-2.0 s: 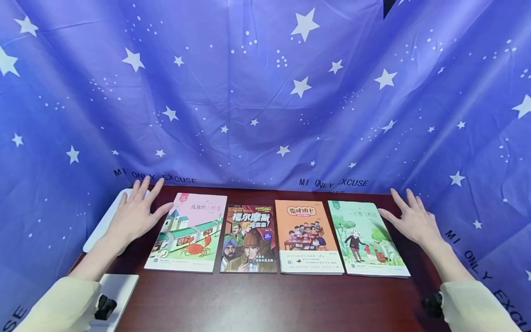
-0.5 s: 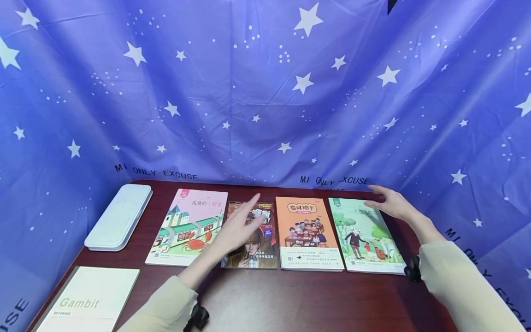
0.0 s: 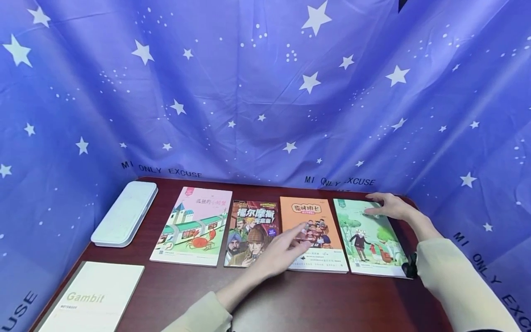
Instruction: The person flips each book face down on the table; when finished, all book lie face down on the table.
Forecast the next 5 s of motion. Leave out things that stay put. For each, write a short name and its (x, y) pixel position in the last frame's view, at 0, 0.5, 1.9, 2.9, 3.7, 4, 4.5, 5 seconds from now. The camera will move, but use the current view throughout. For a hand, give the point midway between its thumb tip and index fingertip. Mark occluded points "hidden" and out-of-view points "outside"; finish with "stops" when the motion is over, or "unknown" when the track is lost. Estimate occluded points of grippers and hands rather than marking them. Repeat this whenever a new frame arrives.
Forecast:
green illustrated book: (371, 235) (371, 235) (375, 246) (376, 248) (375, 248) (380, 251) (379, 242) (354, 228)
left hand: (313, 232) (335, 255) (350, 273) (350, 275) (352, 275) (356, 274) (350, 260) (318, 237)
right hand: (369, 205) (371, 209) (377, 220) (377, 220) (377, 221) (379, 222) (389, 212) (385, 207)

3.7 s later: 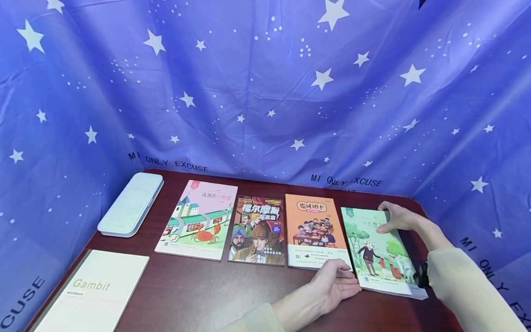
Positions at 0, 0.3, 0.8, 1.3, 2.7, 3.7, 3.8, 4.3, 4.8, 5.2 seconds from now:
green illustrated book: (381, 250) (386, 253) (385, 244) (360, 229) (288, 211) (282, 200) (282, 200) (283, 194) (282, 197) (283, 201)
left hand: (357, 276) (361, 275) (356, 261) (324, 236) (236, 194) (227, 189) stops
right hand: (383, 223) (385, 224) (396, 214) (392, 209) (340, 209) (335, 210) (336, 209) (337, 209) (341, 205) (341, 204)

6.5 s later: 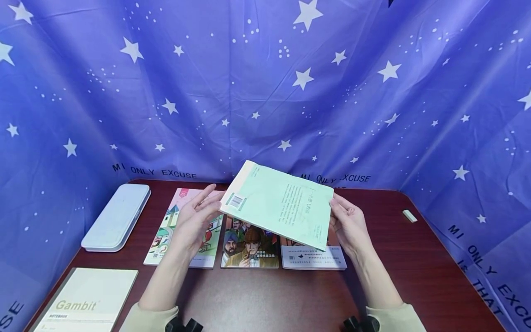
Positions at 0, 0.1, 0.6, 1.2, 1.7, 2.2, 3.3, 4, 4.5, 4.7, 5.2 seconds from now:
green illustrated book: (279, 204) (279, 204) (282, 202) (280, 204) (289, 208) (300, 214) (346, 226) (365, 229) (371, 230) stops
left hand: (220, 194) (223, 197) (230, 201) (234, 200) (243, 198) (255, 199) (315, 231) (345, 255) (357, 259) (356, 260) (361, 262)
right hand: (332, 196) (334, 197) (330, 194) (324, 205) (331, 205) (341, 204) unknown

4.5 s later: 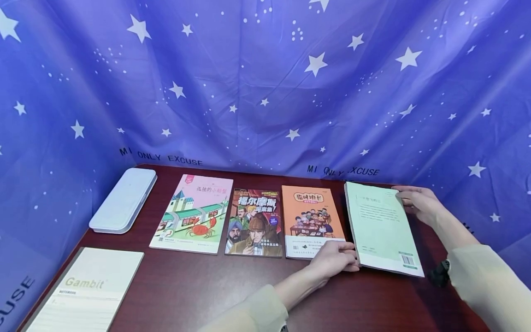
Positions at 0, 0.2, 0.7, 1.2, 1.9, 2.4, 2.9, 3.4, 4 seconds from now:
green illustrated book: (382, 226) (381, 227) (377, 228) (376, 227) (375, 227) (371, 231) stops
left hand: (363, 254) (362, 254) (367, 257) (368, 262) (367, 261) (353, 243) (324, 221) (300, 221) (293, 232)

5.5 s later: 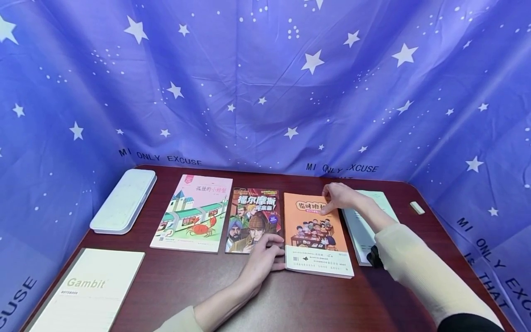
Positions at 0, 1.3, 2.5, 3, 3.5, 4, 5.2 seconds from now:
orange illustrated book: (316, 232) (315, 227) (287, 207) (282, 203) (282, 200) (281, 192) (288, 186)
left hand: (286, 248) (287, 248) (239, 193) (230, 187) (226, 185) (226, 182) (233, 183)
right hand: (325, 206) (332, 200) (334, 196) (329, 200) (327, 201) (331, 198) (342, 190)

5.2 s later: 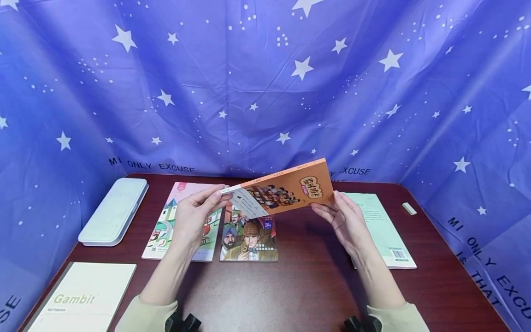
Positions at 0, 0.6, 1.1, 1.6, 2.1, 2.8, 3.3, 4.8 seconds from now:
orange illustrated book: (280, 191) (278, 197) (280, 203) (284, 205) (285, 201) (285, 200) (285, 200) (282, 204)
left hand: (225, 189) (225, 189) (227, 191) (228, 192) (228, 191) (230, 194) (233, 197) (241, 201)
right hand: (334, 193) (335, 193) (335, 196) (336, 193) (339, 190) (339, 186) (330, 197) (326, 201)

